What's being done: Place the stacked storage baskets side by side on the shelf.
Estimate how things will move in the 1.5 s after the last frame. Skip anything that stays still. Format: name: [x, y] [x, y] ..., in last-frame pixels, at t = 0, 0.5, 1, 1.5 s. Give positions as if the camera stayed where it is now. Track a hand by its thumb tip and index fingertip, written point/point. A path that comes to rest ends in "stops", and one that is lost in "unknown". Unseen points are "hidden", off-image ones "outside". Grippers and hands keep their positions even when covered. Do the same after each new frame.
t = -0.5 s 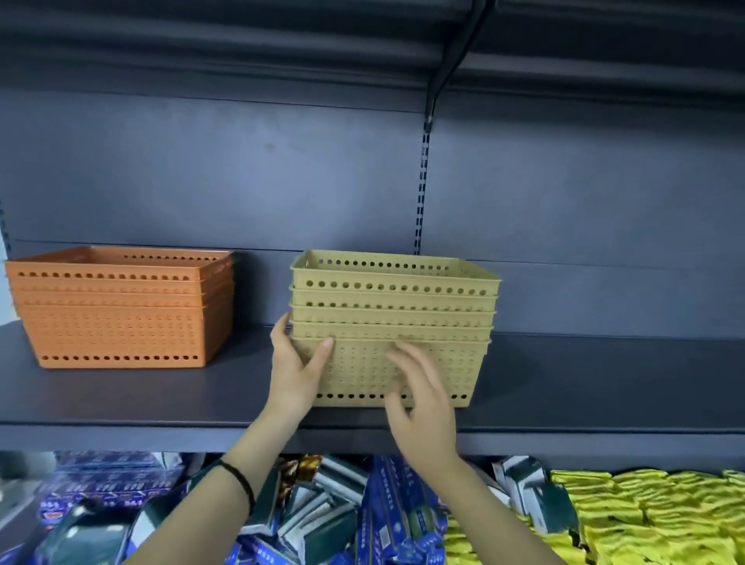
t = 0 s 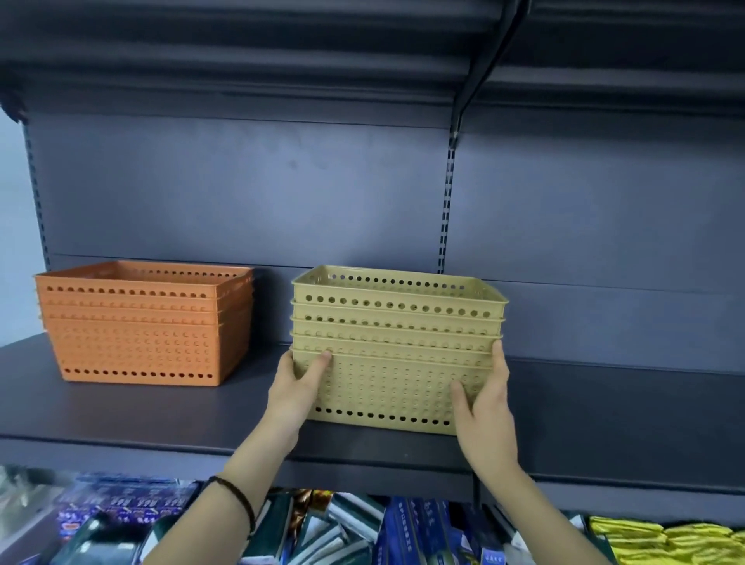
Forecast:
stack of olive green plastic baskets: [397, 351] [348, 333] [328, 324] [317, 317]
left hand: [325, 349]/[312, 345] [283, 331]/[270, 330] [271, 341]/[240, 336] [268, 357]/[259, 329]
right hand: [454, 379]/[499, 340] [401, 361]/[429, 332] [378, 351]/[403, 324] [365, 342]/[396, 316]

